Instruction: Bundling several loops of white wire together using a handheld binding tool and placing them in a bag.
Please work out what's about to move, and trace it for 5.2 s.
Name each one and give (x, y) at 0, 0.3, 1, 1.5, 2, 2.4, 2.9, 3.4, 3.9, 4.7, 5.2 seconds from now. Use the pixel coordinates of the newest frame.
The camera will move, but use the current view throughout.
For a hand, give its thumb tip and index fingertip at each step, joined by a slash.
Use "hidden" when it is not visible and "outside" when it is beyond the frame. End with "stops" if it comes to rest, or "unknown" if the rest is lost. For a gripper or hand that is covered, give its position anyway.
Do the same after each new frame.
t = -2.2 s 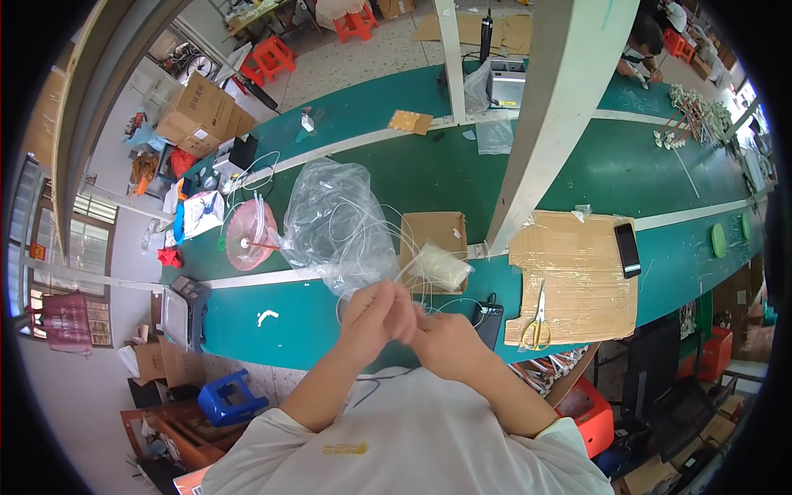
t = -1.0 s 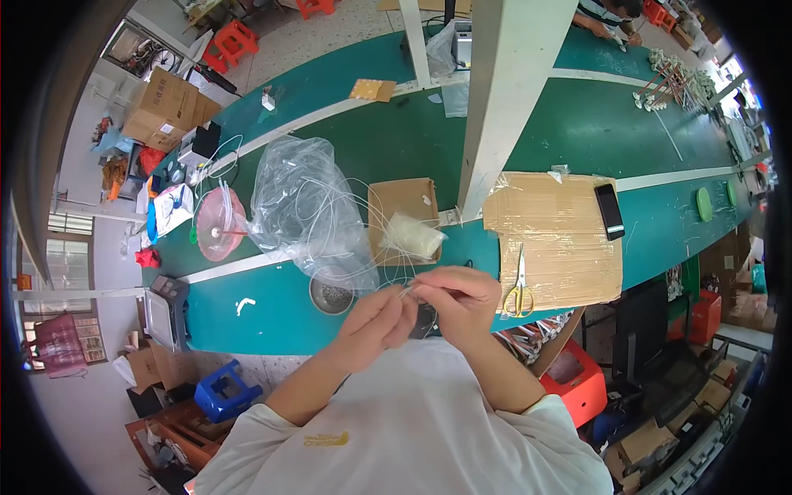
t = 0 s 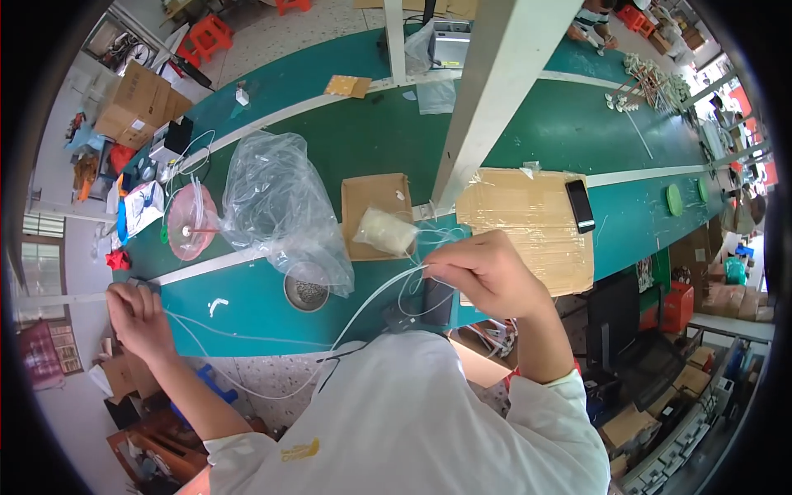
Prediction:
bunch of white wires: (390, 285) (438, 261) (383, 317) (426, 274) (447, 265) (443, 267) (443, 272) (446, 272) (449, 272) (467, 270) (461, 275)
left hand: (108, 295)/(128, 302) (189, 292)/(196, 281) (254, 204)/(270, 220) (372, 271)/(375, 297) (375, 319)/(372, 344) (386, 303)/(398, 327) (403, 309)/(401, 309) (402, 298)/(399, 313) (409, 303)/(409, 324) (410, 304)/(400, 326) (411, 315)/(399, 334)
right hand: (441, 267)/(437, 268) (505, 268)/(493, 269) (464, 369)/(461, 365) (392, 283)/(398, 253) (470, 241)/(442, 247) (423, 275)/(403, 283) (416, 294)/(423, 293) (435, 291)/(434, 286) (442, 295)/(448, 282) (441, 313)/(441, 303) (438, 319)/(438, 307)

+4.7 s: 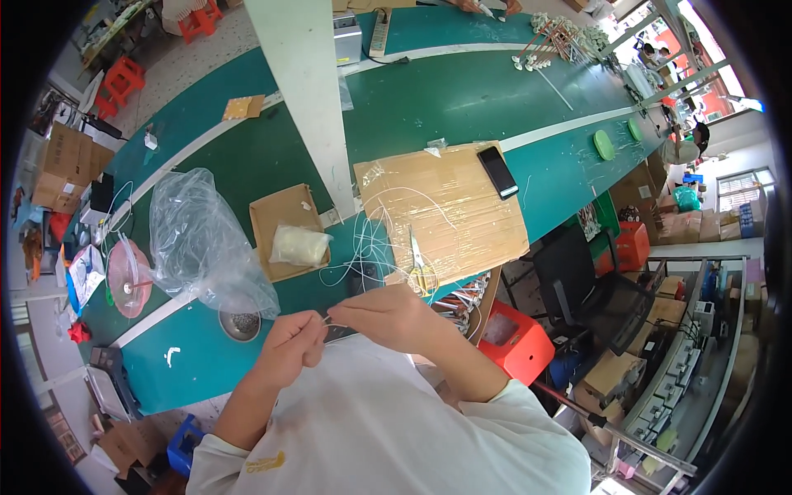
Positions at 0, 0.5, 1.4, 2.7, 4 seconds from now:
bunch of white wires: (365, 272) (358, 279) (346, 284) (374, 312) (383, 305)
left hand: (317, 317)/(313, 340) (319, 328)/(315, 349) (266, 328)/(276, 324) (65, 388)/(67, 393) (81, 367)/(76, 358)
right hand: (346, 321)/(341, 311) (342, 328)/(336, 317) (326, 338)/(328, 333) (579, 194)/(586, 192) (597, 276)/(602, 275)

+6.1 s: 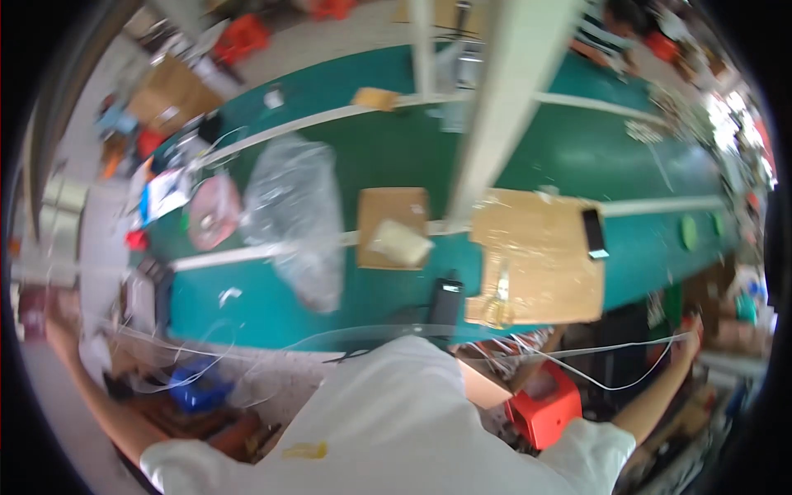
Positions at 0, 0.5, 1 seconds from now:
bunch of white wires: (365, 334) (257, 351) (236, 398)
right hand: (692, 295)/(687, 292) (679, 238)/(677, 250) (418, 385)/(425, 371)

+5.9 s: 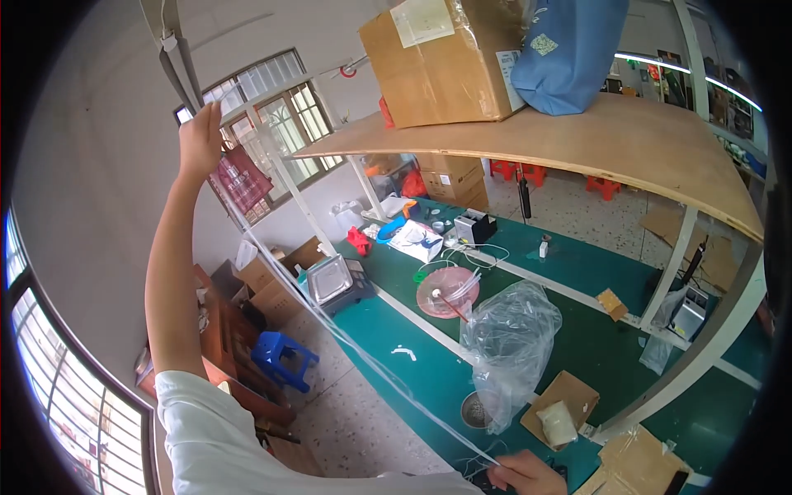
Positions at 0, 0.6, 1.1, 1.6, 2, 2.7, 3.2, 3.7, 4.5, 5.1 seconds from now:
bunch of white wires: (359, 353) (443, 456) (491, 433) (481, 429) (461, 431) (465, 429) (452, 423) (456, 419) (487, 423) (517, 438)
right hand: (497, 478)/(498, 485) (586, 484)/(587, 484) (522, 464)/(527, 462) (517, 482)/(522, 483) (532, 488)/(535, 480) (519, 474)/(532, 454) (506, 481)/(506, 479) (521, 476)/(523, 471) (599, 491)/(598, 487) outside/(641, 483)

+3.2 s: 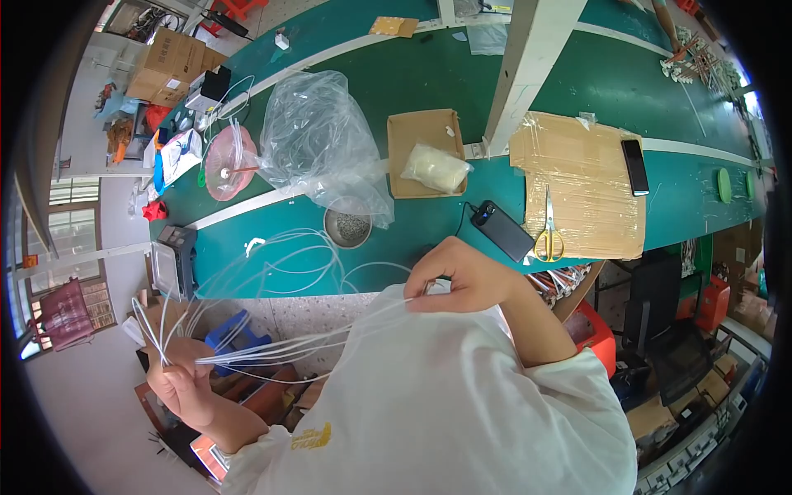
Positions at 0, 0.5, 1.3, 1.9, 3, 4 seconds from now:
bunch of white wires: (266, 334) (267, 321) (312, 278) (364, 260) (367, 250) (349, 249)
left hand: (168, 376)/(191, 377) (148, 349)/(171, 359) (149, 295)/(165, 317) (190, 279)/(199, 299) (173, 261)/(184, 277) (174, 257)/(185, 275)
right hand: (418, 308)/(417, 304) (427, 290)/(422, 282) (551, 219)/(545, 215) (606, 202)/(597, 182) (594, 232)/(580, 247) (540, 213)/(541, 205)

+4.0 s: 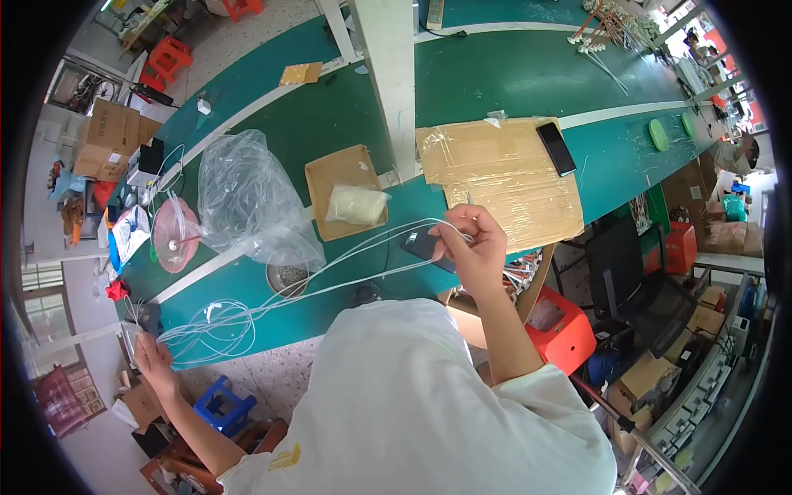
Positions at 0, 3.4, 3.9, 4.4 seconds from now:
bunch of white wires: (278, 299) (520, 345) outside (434, 440)
right hand: (442, 227)/(441, 219) (736, 198)/(739, 221) unknown

